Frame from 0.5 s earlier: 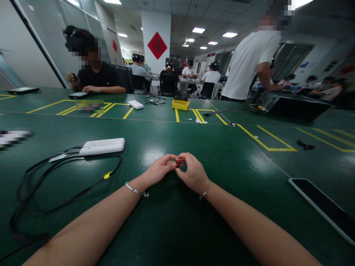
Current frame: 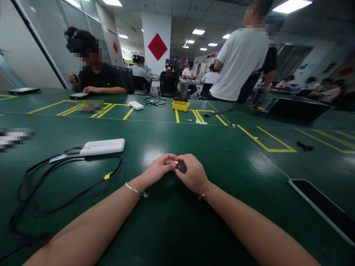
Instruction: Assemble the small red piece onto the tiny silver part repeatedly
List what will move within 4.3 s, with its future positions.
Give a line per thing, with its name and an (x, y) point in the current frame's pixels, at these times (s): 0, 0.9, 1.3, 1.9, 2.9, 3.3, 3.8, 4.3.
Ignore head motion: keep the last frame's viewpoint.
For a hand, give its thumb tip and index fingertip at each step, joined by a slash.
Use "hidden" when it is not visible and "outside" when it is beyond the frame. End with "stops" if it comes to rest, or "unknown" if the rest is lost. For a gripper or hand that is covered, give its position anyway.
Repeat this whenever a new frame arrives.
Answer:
small red piece: (178, 165) hidden hidden (249, 160) hidden hidden hidden hidden
tiny silver part with dark red body: (176, 163) hidden hidden (247, 161) hidden hidden hidden (176, 165)
right hand: (178, 167)/(176, 163) (216, 155)/(217, 152) (242, 158)/(245, 160) (195, 160)/(195, 152) (244, 161)/(242, 161) (244, 160)/(242, 159) (240, 158)/(237, 157) (177, 164)/(179, 162)

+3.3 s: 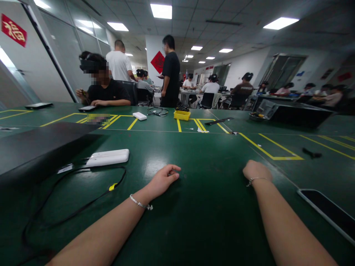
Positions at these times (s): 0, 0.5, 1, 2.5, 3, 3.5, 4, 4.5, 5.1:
small red piece: hidden hidden hidden (179, 170) (178, 170) (182, 173) (180, 174) (181, 175) (191, 162)
left hand: (179, 175)/(180, 170) (179, 175)/(180, 171) (182, 182)/(181, 174) (176, 175)/(175, 176) (175, 174)/(174, 176) (178, 175)/(180, 172) (179, 178)/(182, 170) (179, 177)/(183, 175) (178, 175)/(179, 164)
right hand: (248, 169)/(247, 168) (244, 167)/(241, 166) (180, 175)/(182, 172) (179, 179)/(178, 167) (178, 181)/(176, 164) (182, 172)/(181, 168) (183, 173)/(178, 169) (182, 174)/(177, 177) (194, 163)/(191, 163)

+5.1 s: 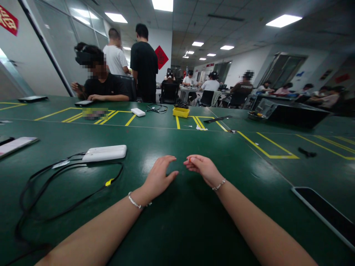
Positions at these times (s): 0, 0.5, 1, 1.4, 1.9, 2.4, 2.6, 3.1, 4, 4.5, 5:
small red piece: (189, 159) (217, 162) (245, 164) (245, 164) (245, 164) (245, 164) (245, 164) (245, 164) (245, 164) (214, 165) (185, 165)
left hand: (175, 172)/(176, 161) (172, 173)/(174, 170) (172, 173)/(175, 171) (172, 174)/(175, 172) stops
right hand: (191, 160)/(189, 160) (242, 163)/(244, 161) (200, 164)/(199, 154) (218, 158)/(220, 154) (243, 165)/(240, 162) (243, 162)/(240, 158) (242, 162)/(239, 158) (243, 163)/(239, 159) (177, 175)/(170, 169) (240, 164)/(238, 161) (188, 166)/(185, 164)

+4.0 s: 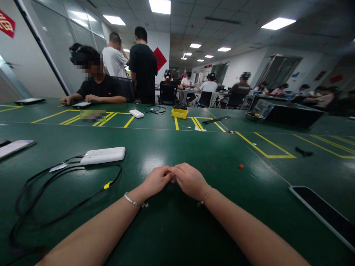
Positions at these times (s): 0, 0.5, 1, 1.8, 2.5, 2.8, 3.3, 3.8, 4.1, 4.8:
small red piece: (241, 166) (212, 167) (184, 167) (178, 170) stops
right hand: (176, 177)/(169, 170) (238, 164)/(237, 162) (187, 167)/(184, 165) (178, 171)/(179, 170) (177, 173)/(179, 170) (177, 173)/(172, 167) (176, 175)/(170, 170) (175, 175)/(170, 171) (177, 173)/(172, 168) (176, 174)/(175, 170)

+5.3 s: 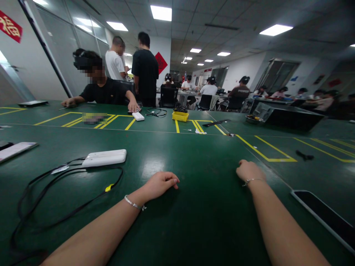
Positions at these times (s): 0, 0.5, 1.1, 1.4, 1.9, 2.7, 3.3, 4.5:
small red piece: hidden hidden (259, 180) (259, 180) (259, 180) (219, 173) (191, 168) (178, 174)
tiny silver part with dark red body: hidden hidden (254, 173) (233, 171) (195, 168) (169, 172) (171, 173) (175, 175)
left hand: (176, 180)/(179, 184) (176, 180)/(179, 184) (175, 182)/(179, 179) (175, 182)/(179, 180) (177, 179)/(179, 174) (172, 175)/(174, 170) (173, 175)/(174, 170) (176, 179)/(176, 174)
right hand: (240, 168)/(238, 166) (246, 168)/(246, 167) (188, 179)/(185, 170) (244, 167)/(245, 165) (198, 169)/(194, 165) unknown

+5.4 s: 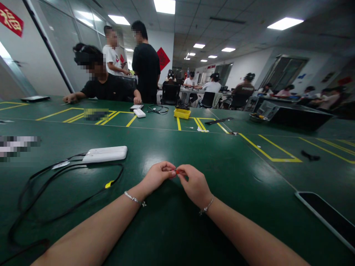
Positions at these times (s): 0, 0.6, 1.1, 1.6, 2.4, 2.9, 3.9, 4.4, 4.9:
tiny silver part with dark red body: (175, 173) (175, 173) (175, 178) (174, 180) (176, 178) (175, 178) (222, 161) hidden hidden
left hand: (177, 174)/(176, 170) (177, 176)/(176, 171) (177, 183)/(174, 174) (176, 182)/(176, 174) (176, 177)/(177, 170) (177, 179)/(178, 170) (178, 179)/(178, 172) (178, 180)/(180, 177) (178, 180)/(180, 177)
right hand: (181, 174)/(176, 173) (181, 174)/(179, 173) (178, 181)/(174, 173) (174, 186)/(172, 185) (175, 184)/(173, 178) (175, 184)/(172, 177) (221, 162)/(221, 160) (258, 174)/(260, 176) (241, 164)/(245, 163)

